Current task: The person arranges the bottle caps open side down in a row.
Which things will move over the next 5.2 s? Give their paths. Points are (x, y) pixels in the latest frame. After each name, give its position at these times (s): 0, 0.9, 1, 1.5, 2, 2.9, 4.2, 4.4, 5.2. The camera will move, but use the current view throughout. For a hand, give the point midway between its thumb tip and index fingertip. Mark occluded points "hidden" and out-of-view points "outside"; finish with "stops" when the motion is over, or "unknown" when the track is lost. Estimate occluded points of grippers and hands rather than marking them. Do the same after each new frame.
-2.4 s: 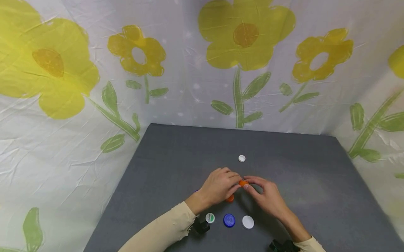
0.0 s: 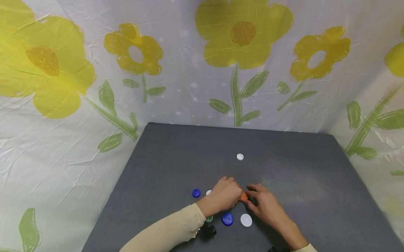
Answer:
small white bottle cap with dark print: (240, 157) (240, 157) (240, 157) (240, 157) (240, 157) (241, 158) (235, 167) (233, 170) (230, 175)
left hand: (234, 195) (231, 172) (231, 169) (232, 161) (231, 159) (232, 159) (228, 167) (227, 169) (223, 175)
right hand: (242, 197) (245, 174) (245, 171) (242, 159) (239, 158) (239, 159) (233, 167) (231, 170) (226, 175)

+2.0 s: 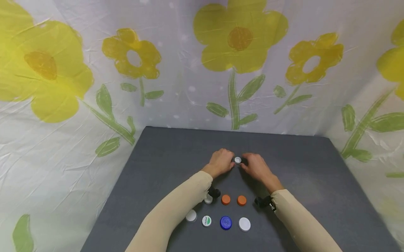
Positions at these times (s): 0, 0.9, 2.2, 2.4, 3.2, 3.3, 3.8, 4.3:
small white bottle cap with dark print: (237, 160) (238, 160) (233, 170) (232, 173) (228, 178) (227, 176) (225, 177) (222, 173)
left hand: (229, 162) (230, 162) (226, 170) (225, 172) (222, 178) (221, 178) (220, 177) (216, 175)
right hand: (237, 160) (237, 162) (231, 170) (229, 173) (224, 178) (225, 177) (224, 177) (220, 174)

